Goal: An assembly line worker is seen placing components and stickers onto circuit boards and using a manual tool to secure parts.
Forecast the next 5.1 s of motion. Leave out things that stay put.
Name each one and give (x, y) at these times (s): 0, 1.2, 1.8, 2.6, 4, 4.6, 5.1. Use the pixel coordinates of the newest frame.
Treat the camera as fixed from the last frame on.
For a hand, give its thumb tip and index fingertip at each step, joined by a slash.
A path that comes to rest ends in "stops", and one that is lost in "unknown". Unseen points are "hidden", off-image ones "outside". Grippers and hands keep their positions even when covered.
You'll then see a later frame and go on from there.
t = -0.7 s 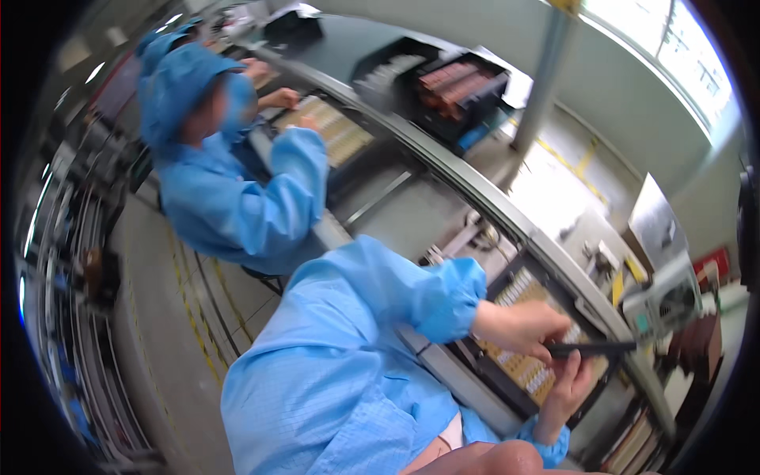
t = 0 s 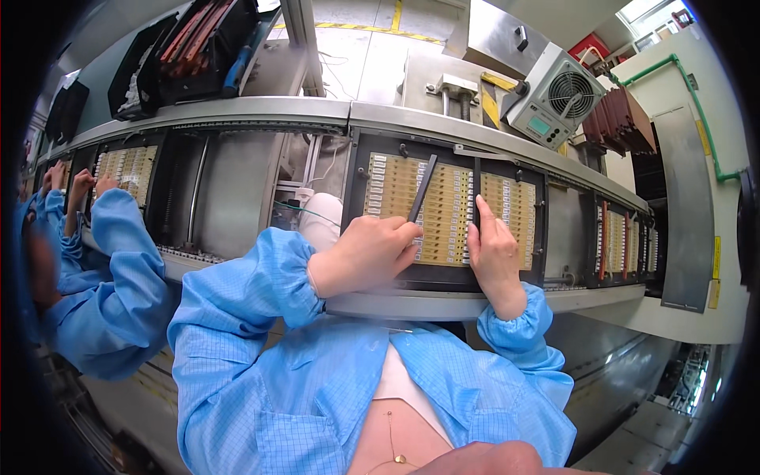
black flat strip: (422, 192) (377, 212) (377, 212) (454, 205) (455, 204) (460, 211) (474, 208)
black carrier tray with circuit boards: (445, 214) (445, 214) (445, 214) (508, 234) (546, 254) stops
thin metal clamp bar: (484, 153) (458, 143) (514, 184) (552, 197) (552, 197) (552, 197) hidden
thin metal clamp bar: hidden (316, 269) (316, 269) (316, 269) (450, 260) (477, 242) hidden
left hand: (414, 248)/(415, 237) (424, 139)/(418, 132) (489, 207)/(479, 197) (404, 169)/(414, 149) (416, 250)/(417, 244) (459, 212)/(451, 204) (431, 219)/(446, 202)
right hand: (474, 226)/(484, 194) (433, 243)/(448, 207) (472, 244)/(487, 215) (455, 227)/(477, 193) (466, 218)/(464, 193) (481, 215)/(470, 199) (520, 212)/(517, 186)

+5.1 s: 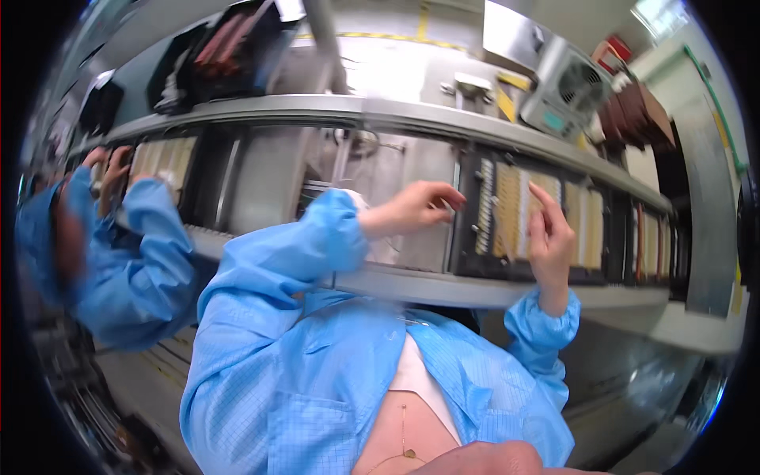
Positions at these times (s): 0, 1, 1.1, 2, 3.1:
left hand: (450, 218)/(466, 201) (456, 170)/(466, 160) (436, 167)/(444, 159) (415, 170)/(421, 170) (381, 186)/(384, 176)
right hand: (537, 212)/(534, 185) (473, 284)/(466, 277) (473, 288)/(466, 280) (493, 303)/(492, 289) (441, 227)/(433, 222)

